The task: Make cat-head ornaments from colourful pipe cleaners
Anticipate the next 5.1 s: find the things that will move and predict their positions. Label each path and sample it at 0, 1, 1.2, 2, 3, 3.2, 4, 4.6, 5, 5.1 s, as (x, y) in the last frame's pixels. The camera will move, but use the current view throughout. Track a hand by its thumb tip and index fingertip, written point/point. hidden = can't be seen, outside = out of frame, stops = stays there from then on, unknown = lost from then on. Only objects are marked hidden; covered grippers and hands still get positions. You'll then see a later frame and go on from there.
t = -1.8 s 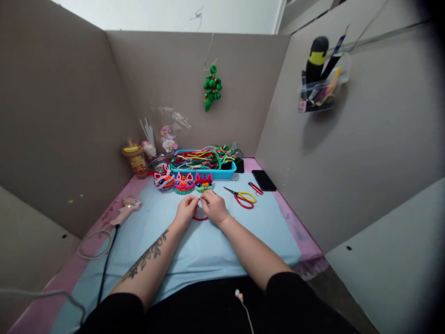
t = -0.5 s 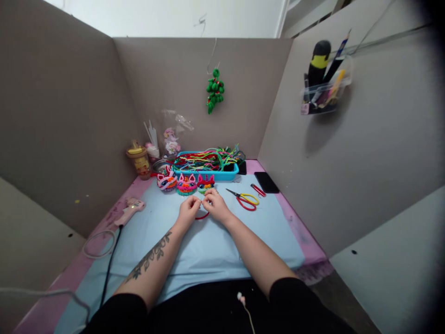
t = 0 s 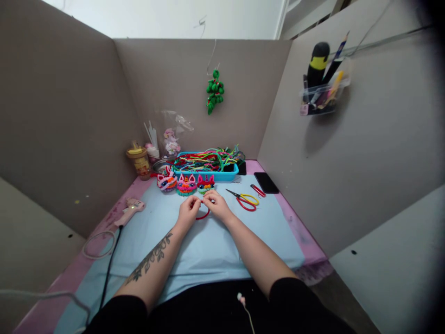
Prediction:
red pipe cleaner ring: (202, 210) (202, 210) (202, 210) (203, 208) (201, 208) (201, 208) (202, 204) (203, 196) stops
left hand: (200, 201)/(200, 205) (201, 202)/(199, 207) (202, 200)/(201, 204) (202, 202)/(203, 204) (199, 199)/(199, 203) (199, 199)/(199, 203) (196, 195)/(197, 196) (198, 197)/(198, 200) stops
right hand: (204, 199)/(204, 204) (204, 202)/(203, 205) (205, 200)/(203, 203) (206, 200)/(204, 203) (206, 199)/(205, 203) (205, 199)/(204, 202) (209, 194)/(211, 200) (214, 190)/(213, 193) (210, 196)/(209, 198) (211, 195)/(210, 196)

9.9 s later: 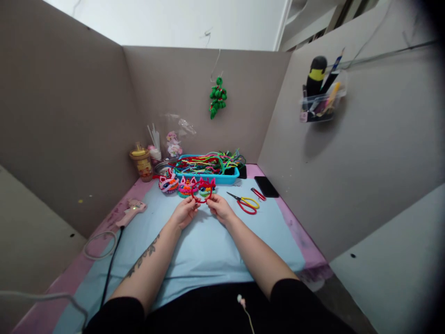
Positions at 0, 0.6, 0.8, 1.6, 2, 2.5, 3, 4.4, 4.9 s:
red pipe cleaner ring: (202, 193) (204, 191) (204, 191) (203, 192) (203, 191) (203, 191) (201, 192) (200, 199) (198, 218)
left hand: (197, 200)/(196, 199) (203, 201)/(201, 204) (203, 202)/(202, 204) (203, 202)/(200, 207) (203, 202)/(201, 207) (203, 201)/(201, 206) (204, 202)/(203, 205) (190, 194)/(190, 196) (189, 202)/(189, 201)

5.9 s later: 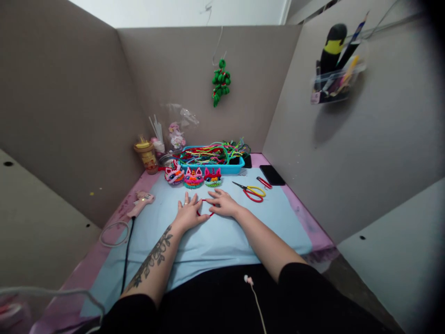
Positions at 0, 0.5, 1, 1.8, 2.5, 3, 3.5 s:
left hand: (209, 217)/(204, 201) (199, 203)/(199, 193) stops
right hand: (210, 210)/(205, 201) (218, 197)/(211, 187) (214, 201)/(210, 193) (214, 202)/(209, 192) (212, 203)/(209, 198) stops

